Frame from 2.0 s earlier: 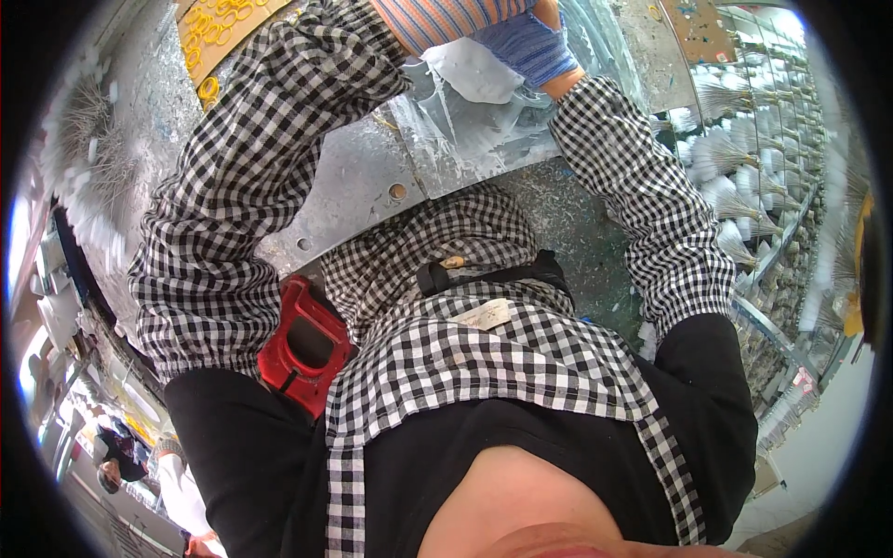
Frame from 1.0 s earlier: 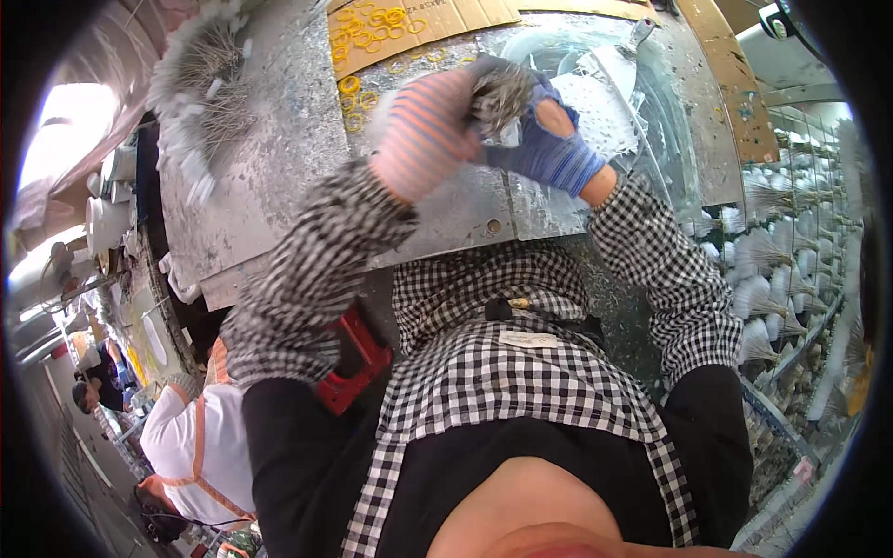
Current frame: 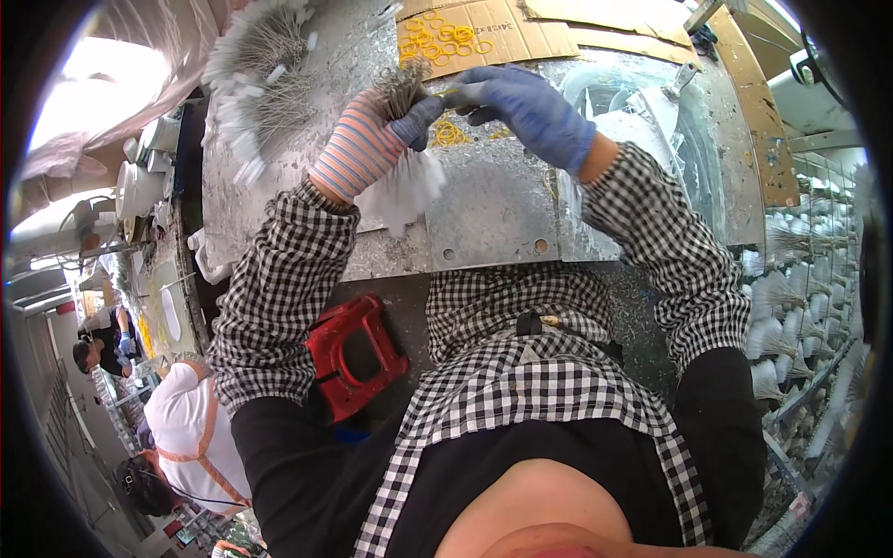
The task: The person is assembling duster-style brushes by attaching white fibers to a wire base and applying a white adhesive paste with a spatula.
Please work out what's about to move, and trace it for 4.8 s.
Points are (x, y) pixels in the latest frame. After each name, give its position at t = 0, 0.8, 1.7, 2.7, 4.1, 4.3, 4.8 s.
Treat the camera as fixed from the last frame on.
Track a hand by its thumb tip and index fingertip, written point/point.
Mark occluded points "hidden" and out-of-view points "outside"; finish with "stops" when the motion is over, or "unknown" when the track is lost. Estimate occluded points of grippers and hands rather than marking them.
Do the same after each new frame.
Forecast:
bundle of white-bristled wire brushes: (400, 146) (516, 145) (482, 176) (468, 175) hidden hidden hidden
yellow rubber band: (451, 96) (546, 72) hidden hidden hidden hidden hidden
left hand: (437, 105)/(433, 105) (532, 159)/(534, 141) (483, 186)/(489, 166) (426, 187)/(465, 174) (670, 117)/(692, 98) (649, 129)/(676, 114) (652, 112)/(675, 95)
right hand: (466, 86)/(452, 99) (525, 67)/(515, 61) (661, 150)/(660, 116) (627, 192)/(620, 181) (623, 135)/(627, 124) (614, 135)/(618, 125) (613, 137)/(620, 132)

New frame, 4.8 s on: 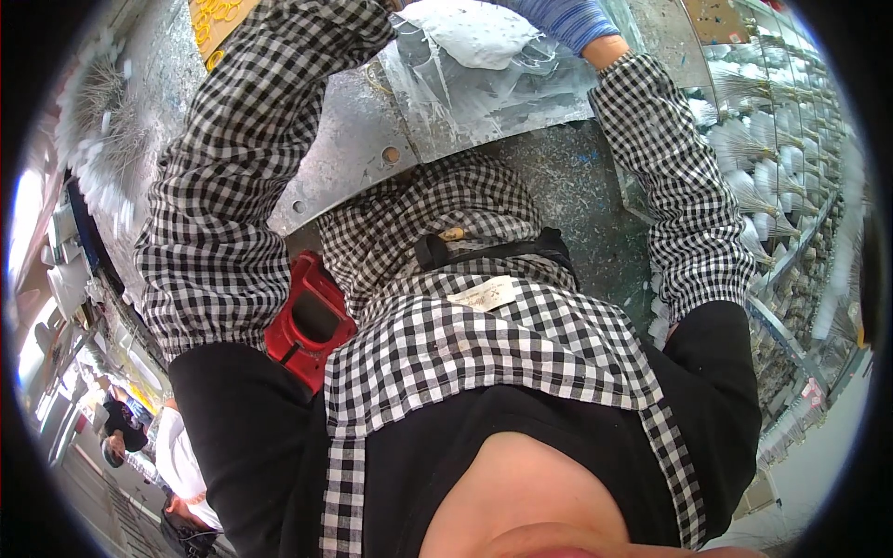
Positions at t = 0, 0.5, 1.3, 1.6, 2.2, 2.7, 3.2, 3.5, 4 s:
right hand: outside outside outside outside outside outside outside (470, 2)/outside outside

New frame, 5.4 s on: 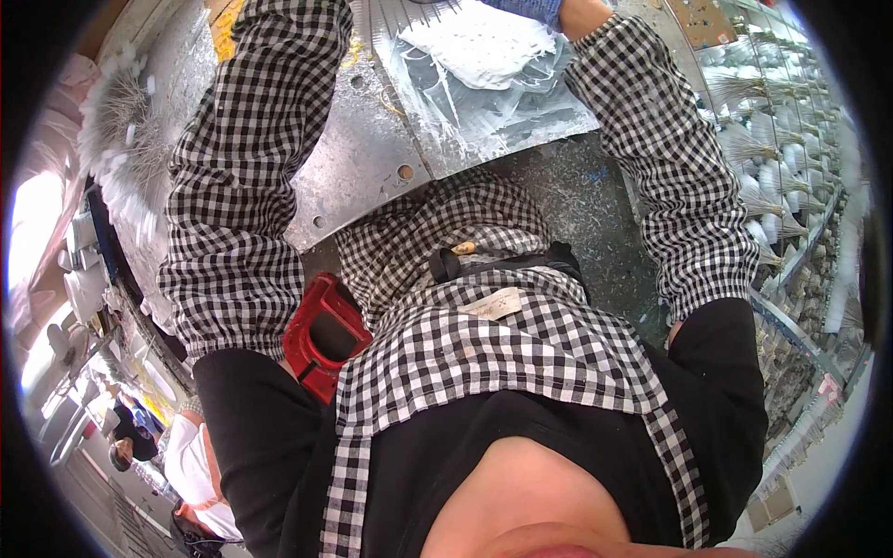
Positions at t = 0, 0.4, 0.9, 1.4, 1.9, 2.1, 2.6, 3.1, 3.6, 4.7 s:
bundle of white-bristled wire brushes: (426, 13) hidden hidden hidden hidden (408, 17) (382, 22) (353, 29) (323, 38) (349, 152)
left hand: outside outside outside outside outside outside outside outside (235, 64)/(292, 37) (259, 157)/(304, 111)
right hand: outside (454, 8)/outside (461, 19)/(472, 10) outside outside outside (462, 10)/(470, 0) (456, 18)/(466, 13) (594, 37)/(593, 28) (503, 59)/(497, 57)

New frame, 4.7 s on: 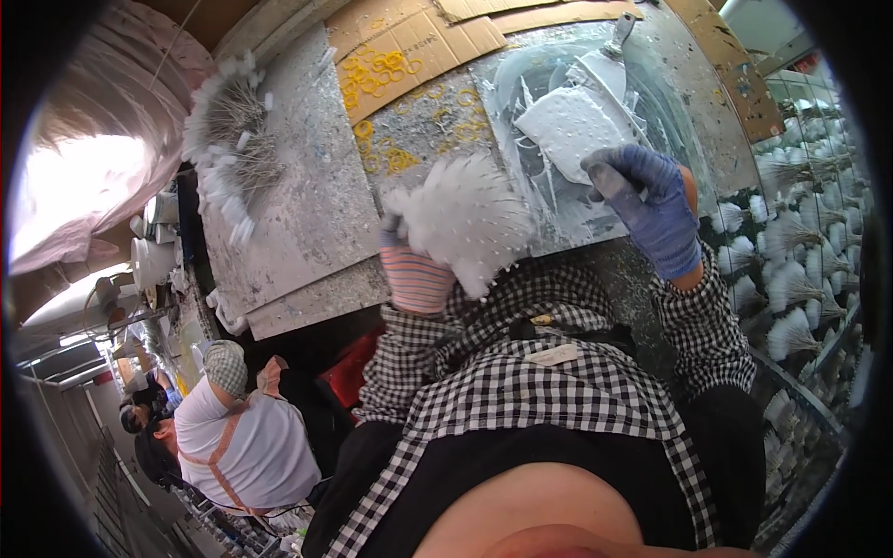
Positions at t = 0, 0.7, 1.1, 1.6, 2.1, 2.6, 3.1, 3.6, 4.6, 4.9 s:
bundle of white-bristled wire brushes: (460, 220) (441, 194) (449, 140) (614, 111) (609, 117) (370, 146) (316, 217) (316, 221) (382, 152) (421, 112)
yellow rubber band: hidden (375, 148) (391, 77) (593, 100) (591, 105) (304, 197) hidden hidden (285, 134) hidden
left hand: (382, 206)/(427, 176) (435, 185)/(413, 136) (447, 142)/(432, 85) (568, 89)/(588, 71) (575, 101)/(584, 87) (317, 161)/(340, 142) (314, 233)/(327, 218) (356, 232)/(335, 221) (334, 127)/(330, 108) (417, 76)/(419, 64)
right hand: (596, 171)/(592, 167) (506, 214)/(491, 201) (514, 180)/(521, 158) (566, 126)/(571, 115) (556, 127)/(564, 111) (587, 194)/(594, 181) (520, 277)/(521, 261) (515, 282)/(515, 268) (518, 210)/(519, 193) (484, 164)/(473, 146)

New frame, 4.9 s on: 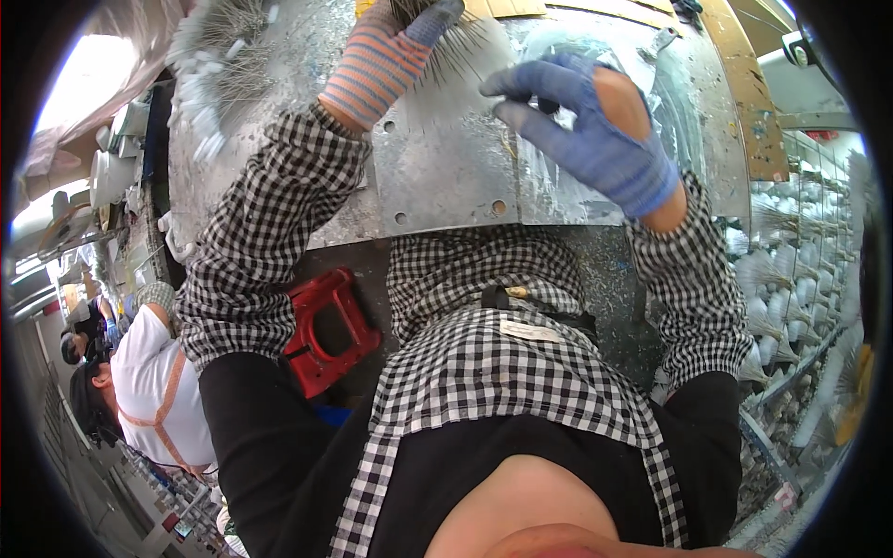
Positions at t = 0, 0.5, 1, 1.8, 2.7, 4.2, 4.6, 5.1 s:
bundle of white-bristled wire brushes: (446, 45) (478, 55) (661, 89) (629, 58) (322, 381) (407, 452) (428, 453) (409, 450)
left hand: (457, 7)/outside outside (608, 61)/(629, 44) (582, 61)/(597, 23) (326, 415)/(307, 385) (426, 471)/(398, 463) (447, 471)/(422, 463) (428, 471)/(401, 460)
right hand: (513, 109)/(504, 88) (518, 85)/(528, 77) (568, 73)/(576, 48) (597, 106)/(602, 90) (305, 180)/(280, 160) (294, 148)/(254, 143) stops

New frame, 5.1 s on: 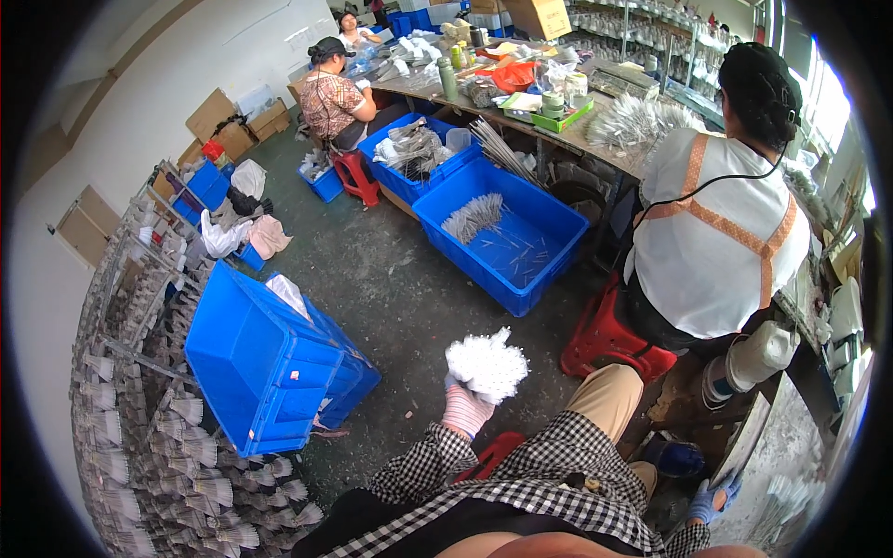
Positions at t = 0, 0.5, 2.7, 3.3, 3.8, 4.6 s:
bundle of white-bristled wire brushes: (487, 365) (483, 364) (562, 321) (590, 335) (564, 345) (516, 324)
left hand: (453, 356)/(484, 344) (449, 354)/(481, 342) (549, 319)/(570, 319) (570, 310)/(596, 320) (536, 314)/(568, 313) (504, 304)/(501, 295)

